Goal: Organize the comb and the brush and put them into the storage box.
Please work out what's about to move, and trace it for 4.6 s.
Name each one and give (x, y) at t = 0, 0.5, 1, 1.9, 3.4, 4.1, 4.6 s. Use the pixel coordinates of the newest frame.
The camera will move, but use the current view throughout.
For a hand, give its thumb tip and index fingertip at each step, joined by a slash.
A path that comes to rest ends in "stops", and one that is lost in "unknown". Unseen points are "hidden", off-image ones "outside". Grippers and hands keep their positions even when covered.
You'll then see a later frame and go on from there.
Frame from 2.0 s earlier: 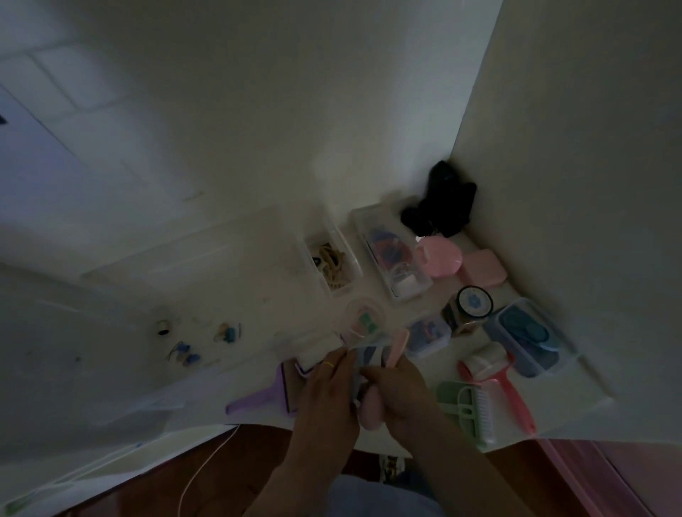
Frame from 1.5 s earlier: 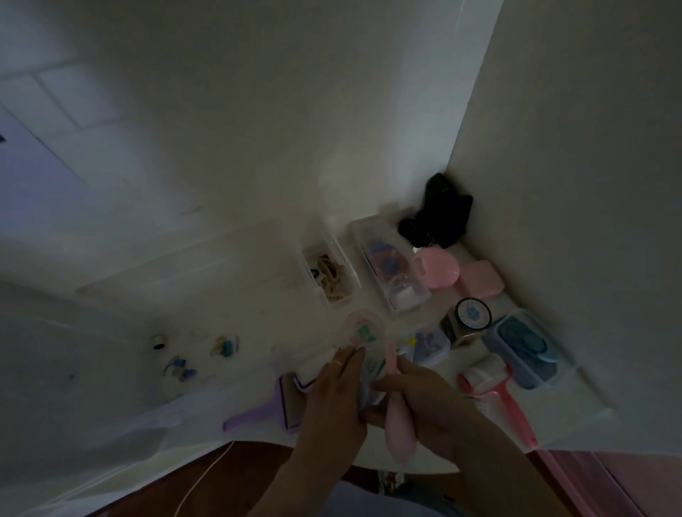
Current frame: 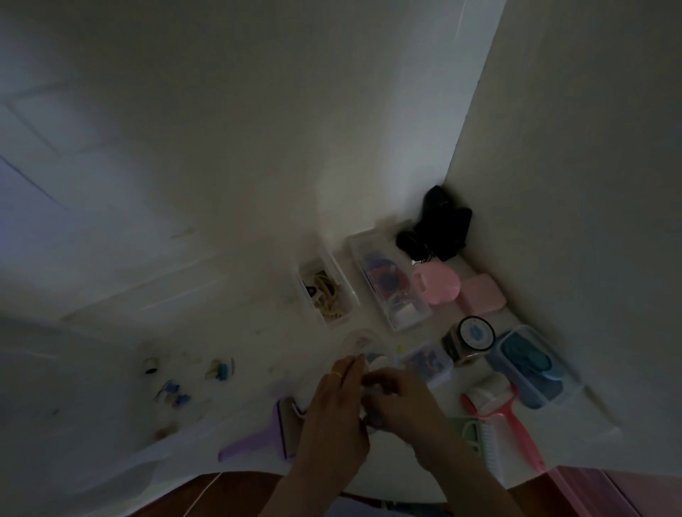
pink hair brush: hidden hidden hidden (337, 427) (367, 470) (380, 461) (395, 444)
clear zip pouch with blue strip: (373, 389) (370, 385) (375, 388) (339, 423) (369, 464) (378, 455) (391, 434)
left hand: (358, 403)/(363, 337) (356, 403)/(359, 338) (348, 416)/(366, 355) (307, 438)/(312, 427) (313, 468)/(317, 457) (342, 473)/(334, 469) (369, 472)/(355, 466)
right hand: (365, 390)/(357, 387) (361, 389)/(353, 347) (359, 411)/(350, 399) (381, 429)/(381, 422) (425, 444)/(423, 444) (407, 424)/(409, 420) (424, 438)/(427, 421)

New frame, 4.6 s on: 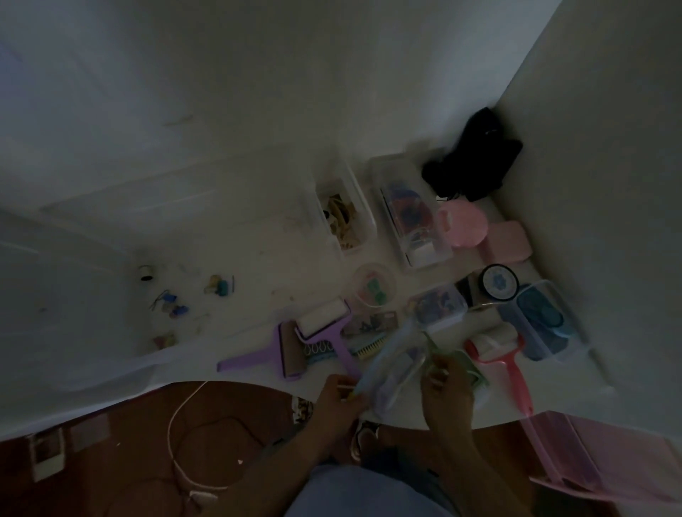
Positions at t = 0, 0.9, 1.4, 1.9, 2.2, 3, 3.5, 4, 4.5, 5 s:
blue binder clips: (170, 304) (170, 304) (170, 304) (181, 309) (186, 301) (182, 300) (188, 302) (191, 299) (179, 301) (304, 313)
teal and yellow binder clips: (217, 286) (217, 286) (217, 287) (201, 289) (202, 305) (193, 301) (197, 303) (199, 303) (272, 311) (363, 320)
left hand: (367, 400)/(354, 393) (104, 303)/(102, 278) (128, 305)/(134, 272) (185, 321)/(176, 286) (182, 304)/(178, 286) (173, 303)/(163, 307) (194, 311)/(186, 313) (182, 299)/(177, 290) (163, 283)/(164, 278) (208, 237)/(215, 226)
right hand: (426, 377)/(431, 362) (215, 283)/(209, 257) (219, 295)/(208, 276) (195, 308)/(206, 287) (207, 288)/(210, 278) (183, 312)/(172, 291) (190, 312)/(195, 295) (189, 308)/(185, 282) (174, 294)/(168, 278) (221, 235)/(234, 247)

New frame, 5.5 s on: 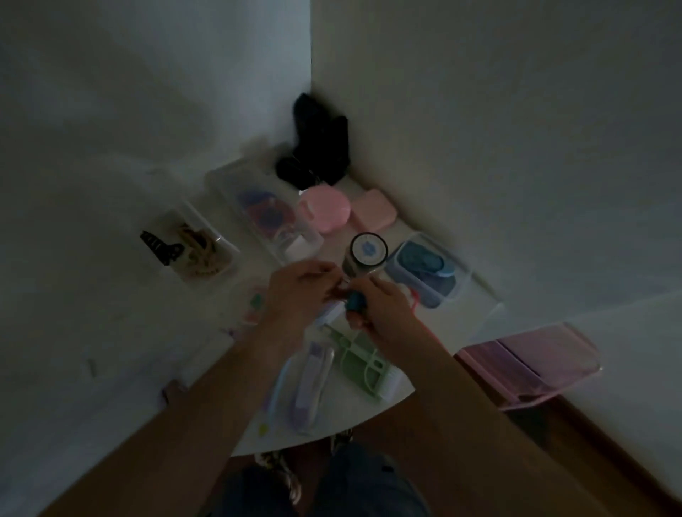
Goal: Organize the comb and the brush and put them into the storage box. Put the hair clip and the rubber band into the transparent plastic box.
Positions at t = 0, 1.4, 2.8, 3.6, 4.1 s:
blue binder clips: (354, 300) (337, 287) hidden hidden hidden
teal and yellow binder clips: (357, 304) (340, 290) hidden hidden hidden
small clear box of binder clips: (332, 310) (330, 294) (330, 285) stops
left hand: (337, 274)/(337, 272) (309, 279)/(313, 286) (310, 291)/(294, 272) (301, 280)/(290, 286) (311, 293)/(298, 292)
right hand: (350, 284)/(350, 292) (341, 279)/(339, 295) (339, 285)/(331, 285) (320, 299)/(317, 302) (375, 287)/(383, 284)

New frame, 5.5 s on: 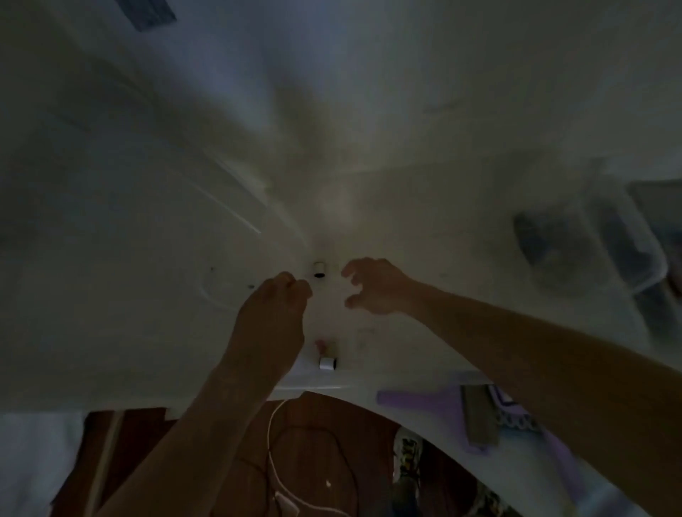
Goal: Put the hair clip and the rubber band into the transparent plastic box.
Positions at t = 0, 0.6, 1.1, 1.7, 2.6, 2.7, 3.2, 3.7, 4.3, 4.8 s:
pale thread spool: (319, 270) (343, 309) (351, 322) (372, 338) outside outside outside outside outside hidden
white thread spool: (327, 364) (327, 364) (327, 364) (327, 363) outside outside outside outside outside hidden
red and yellow thread spools: (325, 348) (325, 348) (325, 348) (317, 355) outside outside outside outside hidden hidden
left hand: (285, 334)/(303, 308) (304, 325)/(319, 306) (316, 321)/(326, 308) (339, 369)/(330, 348) outside outside outside outside outside unknown
right hand: (344, 303)/(345, 272) (340, 311)/(336, 298) (355, 328)/(347, 316) (372, 355)/(367, 335) outside outside outside outside outside unknown

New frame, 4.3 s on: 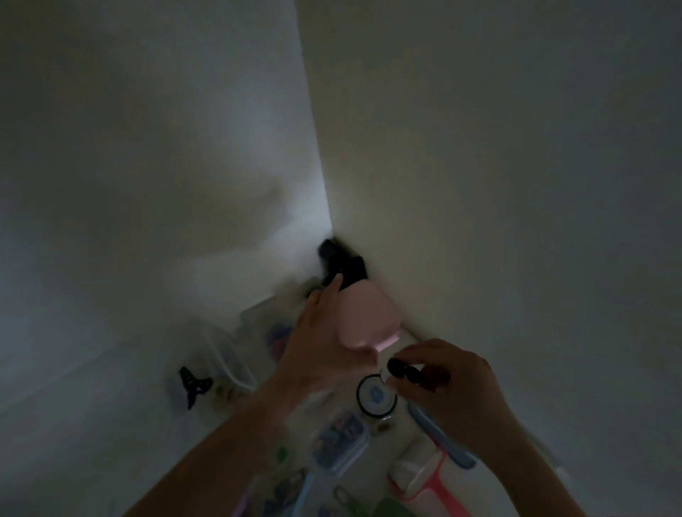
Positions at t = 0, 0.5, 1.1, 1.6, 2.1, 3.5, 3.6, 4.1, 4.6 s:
pale thread spool: (411, 374) outside outside outside hidden hidden hidden hidden hidden
white thread spool: (392, 369) outside outside outside outside hidden hidden hidden hidden
red and yellow thread spools: (433, 378) outside outside outside outside hidden hidden hidden hidden
pink square case: (368, 317) (161, 437) outside (48, 479) (7, 487) outside (12, 489) (2, 491) (16, 473)
left hand: (376, 354)/(340, 272) (208, 491)/(127, 387) outside outside outside outside outside outside (65, 495)/outside
right hand: (391, 384)/(397, 368) outside/(186, 515) outside outside outside outside/(8, 487) (1, 488)/(6, 500) (1, 462)/(2, 498) outside

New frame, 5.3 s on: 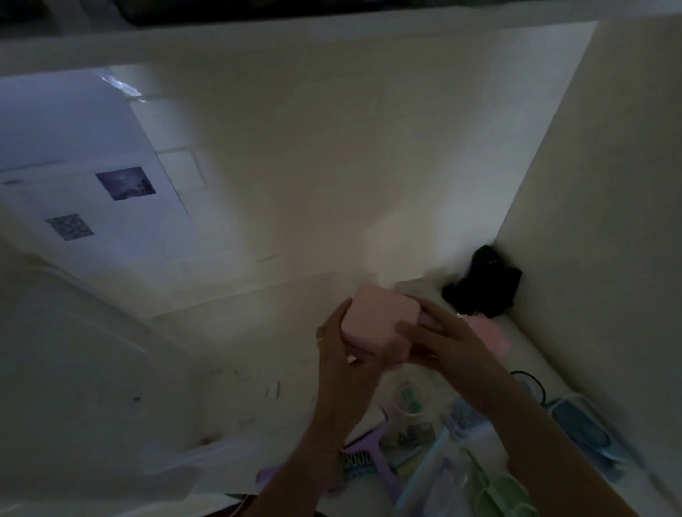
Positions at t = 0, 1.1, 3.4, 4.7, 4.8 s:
pink square case: (380, 323) (407, 345) (546, 352) hidden hidden
left hand: (401, 339)/(355, 301) (405, 337)/(386, 328) (482, 360)/(481, 359) (221, 445)/(229, 411) (216, 455)/(232, 418)
right hand: (400, 325)/(398, 300) (453, 335)/(459, 335) (562, 347)/(560, 350) (340, 371)/(322, 350) (344, 375)/(325, 350)

